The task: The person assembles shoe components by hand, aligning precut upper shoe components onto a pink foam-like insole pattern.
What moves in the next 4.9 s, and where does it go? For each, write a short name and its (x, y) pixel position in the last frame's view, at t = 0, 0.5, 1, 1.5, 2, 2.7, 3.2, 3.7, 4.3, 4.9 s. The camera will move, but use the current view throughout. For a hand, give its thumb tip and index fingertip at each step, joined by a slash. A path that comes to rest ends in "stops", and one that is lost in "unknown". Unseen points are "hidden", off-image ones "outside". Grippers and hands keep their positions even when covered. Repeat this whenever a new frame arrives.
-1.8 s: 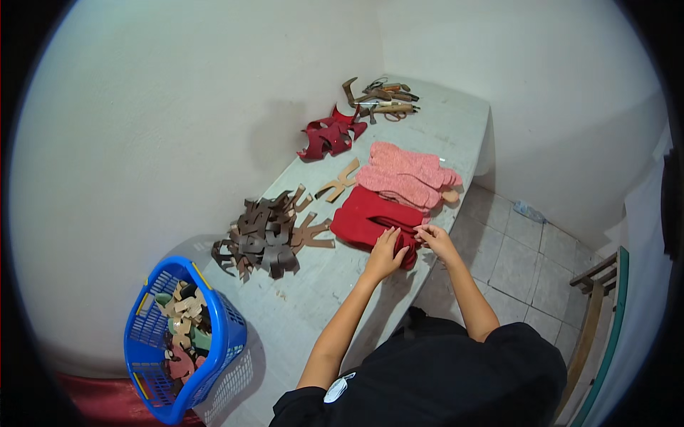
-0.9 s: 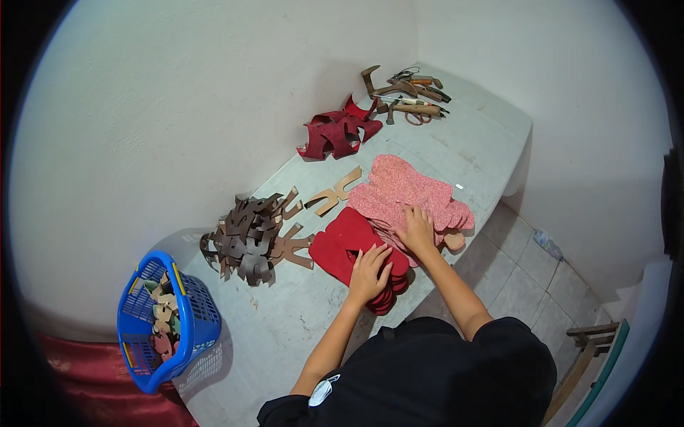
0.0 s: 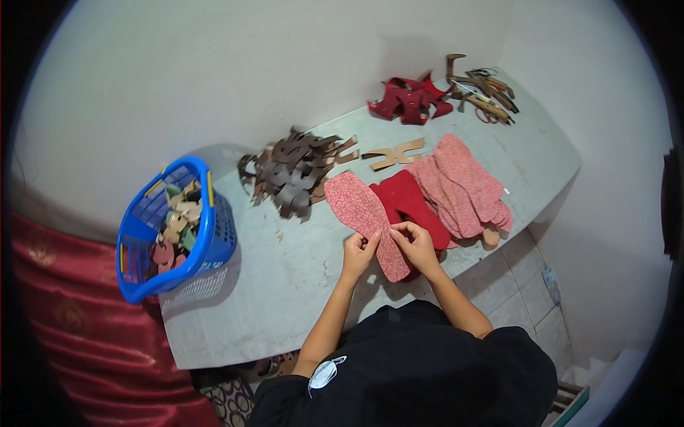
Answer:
pink speckled insole with tan underside: (370, 222) (308, 256) (302, 254) (279, 249) (290, 242) (281, 245) (277, 247) (280, 235) (285, 251) (315, 274)
dark brown H-shaped shoe upper: hidden (277, 174) (277, 174) (277, 174) (277, 174) (277, 174) (271, 177) (262, 156) (286, 202) (342, 247)
left hand: (378, 234)/(381, 231) (313, 266)/(315, 261) (305, 261)/(306, 256) (282, 255)/(280, 258) (289, 245)/(291, 246) (279, 248)/(283, 246) (275, 249)/(279, 247) (277, 237)/(283, 236) (285, 257)/(289, 253) (313, 277)/(318, 274)
right hand: (393, 233)/(392, 230) (326, 259)/(328, 259) (314, 257)/(321, 258) (322, 240)/(331, 241) (307, 227)/(316, 228) (274, 216)/(270, 207) (262, 199)/(261, 190) (261, 142)/(257, 135) (306, 170)/(294, 167) (353, 248)/(360, 231)

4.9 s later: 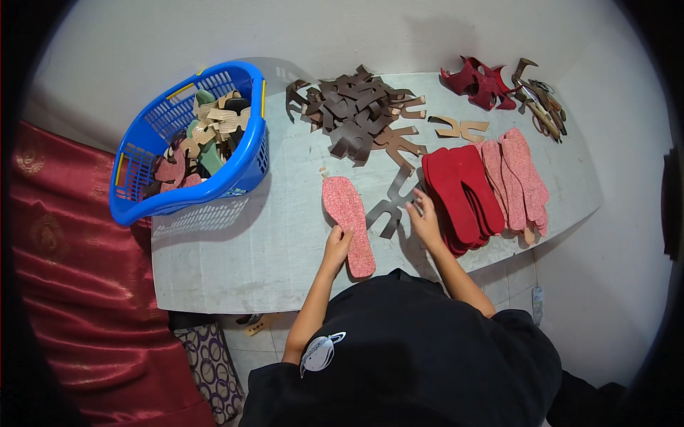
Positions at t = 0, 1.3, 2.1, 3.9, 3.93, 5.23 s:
pink speckled insole with tan underside: (349, 224) (360, 229) (353, 241) (354, 248) (354, 251) (370, 282)
dark brown H-shaped shoe upper: (395, 203) (382, 212) (360, 211) (350, 253) (350, 256) (338, 304)
left hand: (351, 228)/(355, 225) (361, 239)/(360, 215) (364, 225)/(366, 214) (371, 251)/(374, 238) (371, 253)/(375, 239) (378, 272)/(386, 258)
right hand: (405, 207)/(414, 192) (411, 220)/(394, 205) (396, 214)/(379, 204) (388, 239)/(393, 206) (388, 243)/(392, 209) (393, 290)/(394, 279)

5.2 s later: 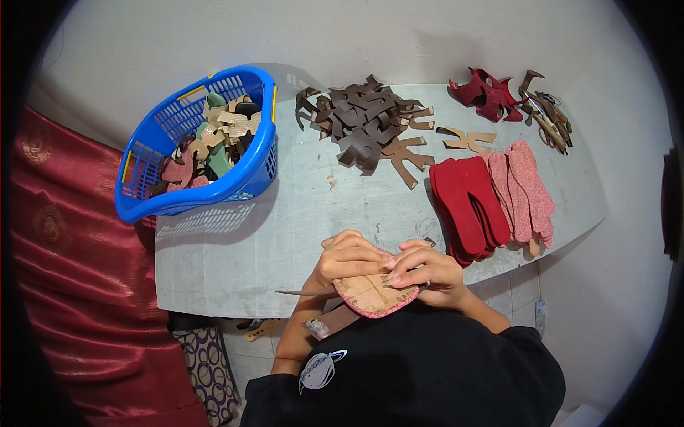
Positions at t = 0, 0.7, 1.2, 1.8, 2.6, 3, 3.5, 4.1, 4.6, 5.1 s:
pink speckled insole with tan underside: (373, 290) (373, 262) (373, 261) (389, 228) (385, 232) (387, 233) (386, 236) (382, 237) (386, 238) (384, 262)
dark brown H-shaped shoe upper: (340, 312) (332, 271) (337, 284) (346, 259) (341, 241) (364, 259) (369, 263) (369, 266) (373, 271) (379, 274)
left hand: (382, 281)/(389, 267) (369, 262)/(367, 255) (372, 263)/(361, 245) (329, 259)/(315, 250) (344, 272)/(350, 249) (352, 281)/(364, 259) (357, 278)/(369, 264) (359, 278)/(368, 268) (367, 282)/(371, 274) (372, 286)/(372, 280)
right hand: (396, 298)/(397, 287) (389, 281)/(388, 263) (392, 281)/(393, 266) (397, 260)/(402, 261) (390, 268)/(389, 267) (396, 267)/(393, 267) (400, 264)/(396, 266) (399, 266)/(397, 267) (401, 273)/(399, 270) (404, 282)/(399, 274)

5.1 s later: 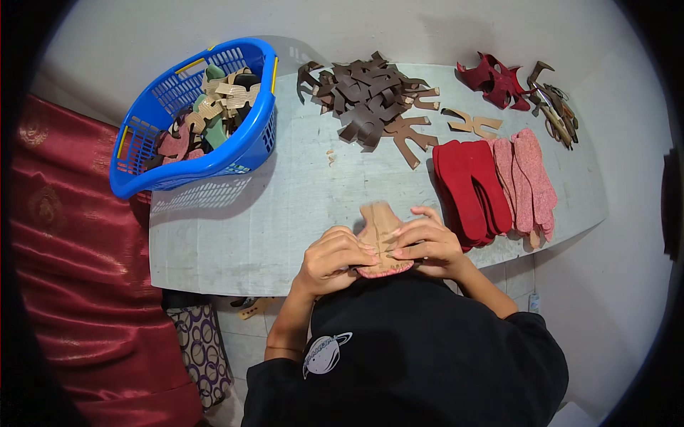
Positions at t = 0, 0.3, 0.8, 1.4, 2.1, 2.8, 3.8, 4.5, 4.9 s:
pink speckled insole with tan underside: (383, 241) (383, 248) (379, 251) (382, 253) (377, 233) (374, 228) (368, 233) (378, 208) (378, 217)
dark brown H-shaped shoe upper: (377, 254) (381, 256) (378, 258) (382, 259) (377, 242) (375, 242) (379, 245) (367, 232) (365, 245)
left hand: (370, 267)/(370, 260) (381, 262)/(372, 245) (377, 261)/(367, 254) (374, 272)/(360, 258) (373, 247)/(363, 235) (361, 230)/(362, 221) (367, 242)/(366, 226) (354, 236)/(358, 232) (352, 255)/(357, 246)
right hand: (402, 264)/(398, 255) (395, 259)/(395, 238) (388, 262)/(392, 249) (394, 267)/(398, 257) (385, 246)/(390, 235) (394, 243)/(391, 220) (399, 248)/(414, 218) (400, 231)/(401, 210) (401, 248)/(395, 236)

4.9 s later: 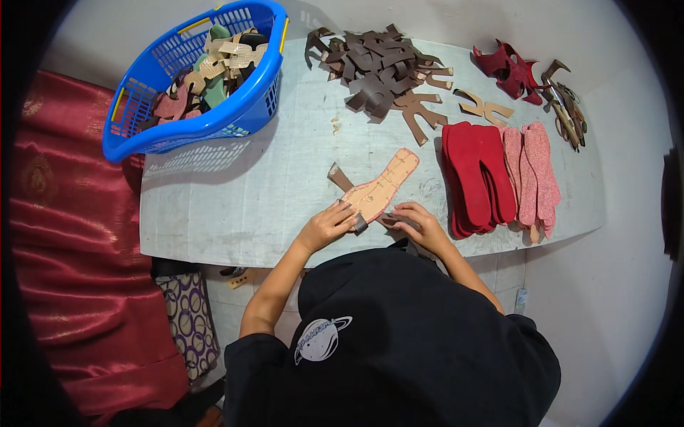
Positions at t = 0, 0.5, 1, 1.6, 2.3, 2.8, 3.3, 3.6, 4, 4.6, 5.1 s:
dark brown H-shaped shoe upper: (363, 219) (379, 221) (366, 224) (367, 221) (366, 222) (368, 221) (367, 219) (368, 218) (366, 219) (362, 223) (353, 214)
left hand: (349, 229)/(355, 219) (356, 226)/(356, 204) (359, 220)/(353, 197) (359, 220)/(357, 206) (352, 222)/(369, 214) (355, 222)/(368, 215) (351, 223)/(363, 216) (352, 223)/(364, 215) (355, 222)/(366, 215) (355, 221)/(362, 213) (329, 179)/(325, 167)
right hand: (401, 226)/(396, 213) (413, 232)/(403, 224) (382, 215)/(382, 213) (372, 206)/(380, 207) (372, 207)/(382, 207) (375, 207)/(385, 194) (360, 196)/(361, 189) (370, 199)/(371, 190) (375, 212)/(375, 201) (375, 235)/(372, 212) (372, 232)/(369, 211)

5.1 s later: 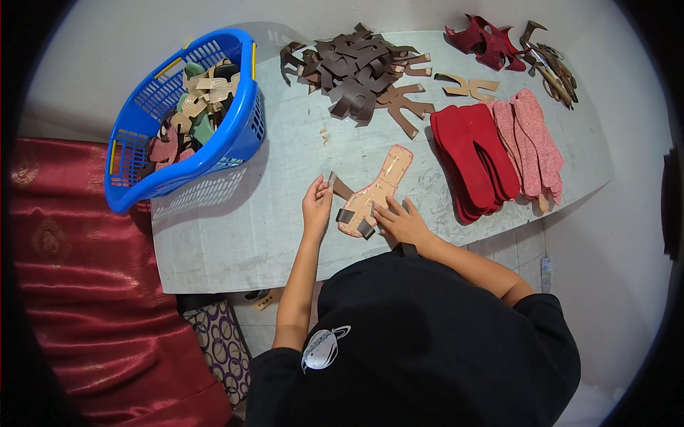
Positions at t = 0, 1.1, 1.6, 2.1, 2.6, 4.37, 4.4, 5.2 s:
left hand: (330, 189)/(324, 178) (360, 218)/(360, 203) (355, 218)/(357, 202) (343, 217)/(352, 195) (343, 219)/(353, 198) (348, 221)/(360, 204) (347, 221)/(360, 203) (347, 238)/(358, 202)
right hand: (382, 233)/(375, 213) (387, 229)/(375, 212) (386, 227)/(374, 213) (381, 227)/(375, 212) (383, 227)/(375, 212) (383, 231)/(373, 216) (384, 231)/(374, 216) (394, 212)/(373, 214)

